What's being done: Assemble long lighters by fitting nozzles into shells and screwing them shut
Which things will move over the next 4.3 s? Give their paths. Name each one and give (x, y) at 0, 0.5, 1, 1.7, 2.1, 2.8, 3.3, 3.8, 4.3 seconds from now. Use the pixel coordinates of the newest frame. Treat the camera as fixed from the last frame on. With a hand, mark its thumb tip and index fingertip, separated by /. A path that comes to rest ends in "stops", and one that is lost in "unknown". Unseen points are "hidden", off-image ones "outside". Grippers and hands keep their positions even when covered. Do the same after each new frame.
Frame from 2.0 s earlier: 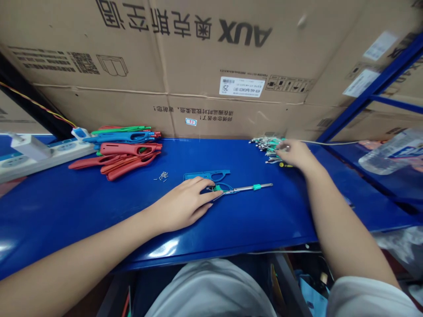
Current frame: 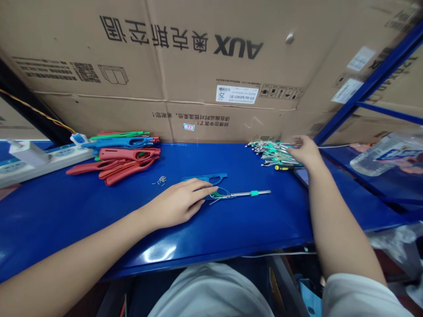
small translucent lighter insert: hidden (286, 154) (256, 154) (212, 187) (212, 185) (204, 177) (207, 183) (208, 185) (209, 186)
left hand: (202, 200)/(219, 191) (202, 200)/(214, 190) (207, 195)/(213, 176) (212, 192)/(217, 185) (212, 193)/(217, 191) (208, 184)/(206, 183) (209, 191)/(207, 188) stops
right hand: (288, 149)/(289, 140) (281, 161)/(279, 159) (254, 150)/(256, 151) (216, 184)/(209, 182) (218, 182)/(208, 182) (218, 195)/(219, 195) (218, 182)/(219, 181) (217, 183)/(218, 187) (218, 184)/(219, 187)

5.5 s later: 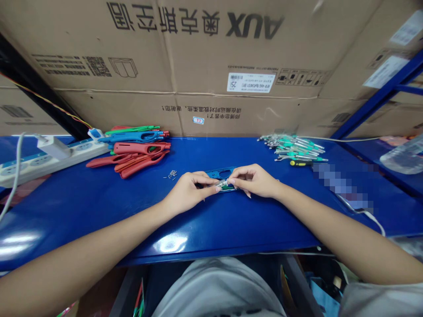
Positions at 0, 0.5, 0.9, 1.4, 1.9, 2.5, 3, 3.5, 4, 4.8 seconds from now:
small translucent lighter insert: (221, 184) (223, 182) (220, 184) (213, 185) (213, 189) (214, 189) (213, 190) (212, 190) (212, 191) (215, 189)
left hand: (222, 189)/(223, 184) (221, 189)/(222, 183) (223, 190)/(224, 183) (213, 191)/(215, 183) (211, 196)/(213, 189) (211, 190)/(215, 190) (209, 191)/(212, 191) (208, 194)/(211, 190) (207, 194)/(210, 192) (214, 195)/(220, 182)
right hand: (228, 183)/(228, 185) (228, 180)/(230, 183) (227, 182)/(232, 184) (232, 171)/(228, 176) (232, 171)/(229, 177) (231, 172)/(229, 178) (230, 174)/(229, 179) (230, 186)/(221, 185) (231, 196)/(221, 193) (241, 187)/(237, 185)

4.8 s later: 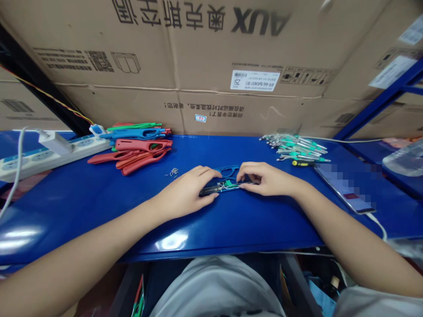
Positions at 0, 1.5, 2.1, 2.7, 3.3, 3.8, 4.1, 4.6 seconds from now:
blue lighter shell cover half: (219, 172) (219, 172) (223, 170) (224, 178) (222, 186) (222, 187) (222, 185) (223, 181)
left hand: (216, 194)/(222, 181) (216, 193)/(231, 189) (219, 187)/(227, 174) (213, 187)/(218, 175) (211, 194)/(215, 185) (211, 193)/(215, 185) (209, 194)/(214, 186) (216, 186)/(214, 180)
right hand: (243, 186)/(239, 184) (242, 184)/(240, 182) (239, 174)/(240, 173) (238, 180)/(232, 171) (236, 192)/(229, 181) (236, 193)/(230, 182) (237, 192)/(227, 181) (236, 188)/(228, 182)

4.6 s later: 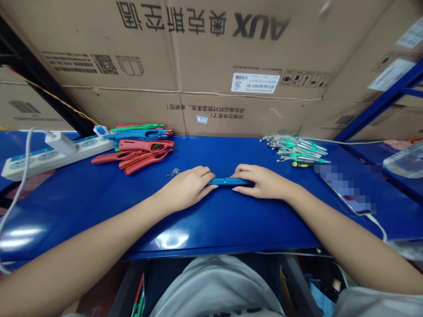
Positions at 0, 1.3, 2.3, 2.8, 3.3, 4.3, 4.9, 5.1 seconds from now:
blue lighter body with metal nozzle: (230, 183) (226, 174) (229, 169) (227, 169) (227, 173) (227, 179) (235, 182) (232, 186)
blue lighter shell cover half: (223, 180) (217, 175) (218, 170) (216, 170) (216, 174) (219, 180) (225, 181) (224, 186)
left hand: (216, 186)/(215, 180) (215, 182)/(213, 183) (213, 177)/(209, 182) (216, 178)/(213, 180) (213, 182)/(215, 177) (214, 187)/(213, 178) stops
right hand: (236, 188)/(229, 183) (232, 177)/(220, 173) (241, 167)/(237, 166) (239, 169)/(236, 167) (238, 173)/(234, 171) (236, 180)/(235, 181) (282, 164)/(287, 164) (301, 167)/(296, 160)

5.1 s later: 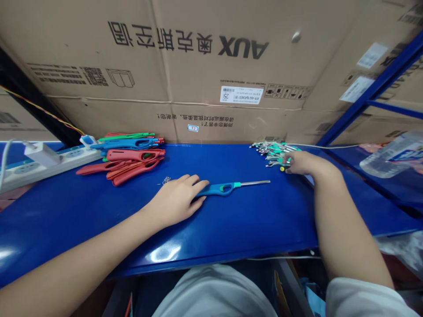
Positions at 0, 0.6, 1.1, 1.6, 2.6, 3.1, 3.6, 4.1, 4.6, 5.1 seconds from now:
black and yellow screwdriver: (284, 168) (282, 149) (187, 175) (186, 166) (232, 157) (231, 158) (223, 162) (221, 163) (220, 165) (225, 162)
tiny silver screw: hidden hidden hidden (162, 182) (209, 181) (209, 185) (213, 192) (211, 192) stops
left hand: (204, 195)/(208, 185) (204, 199)/(215, 188) (209, 207)/(214, 196) (211, 211)/(215, 202) (211, 187)/(209, 184) (212, 189)/(211, 189) (216, 199)/(214, 198) (214, 204)/(216, 189) (212, 203)/(213, 194) (214, 204)/(216, 193)
right hand: (288, 171)/(283, 164) (277, 156)/(278, 150) (195, 170)/(199, 166) (199, 160)/(202, 158) (240, 138)/(242, 146) (236, 139)/(239, 144) (219, 165)/(220, 135) (214, 170)/(218, 142) (213, 171)/(218, 143) (218, 166)/(226, 139)

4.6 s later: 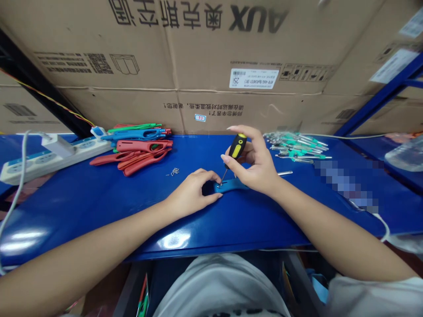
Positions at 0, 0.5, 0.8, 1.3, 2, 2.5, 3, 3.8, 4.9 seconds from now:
blue lighter body with metal nozzle: (238, 184) (238, 185) (238, 184) (238, 184) (239, 185) (240, 186) (240, 185) (236, 172) (237, 184)
blue lighter shell cover half: (231, 185) (231, 185) (231, 185) (232, 185) (232, 186) (233, 187) (233, 186) (230, 172) (231, 184)
black and yellow screwdriver: (234, 152) (240, 149) (239, 150) (237, 155) (230, 153) (229, 155) (232, 155) (231, 151) (218, 157)
tiny silver screw: (220, 184) (219, 182) (219, 183) (220, 183) (218, 189) (220, 189) (221, 184) (219, 168) hidden
right hand: (223, 161)/(229, 131) (229, 156)/(238, 126) (228, 157)/(236, 127) (225, 163)/(232, 136) (225, 165)/(223, 133) (220, 170)/(222, 136) (224, 163)/(222, 135) (235, 156)/(229, 129) (220, 155)/(206, 139)

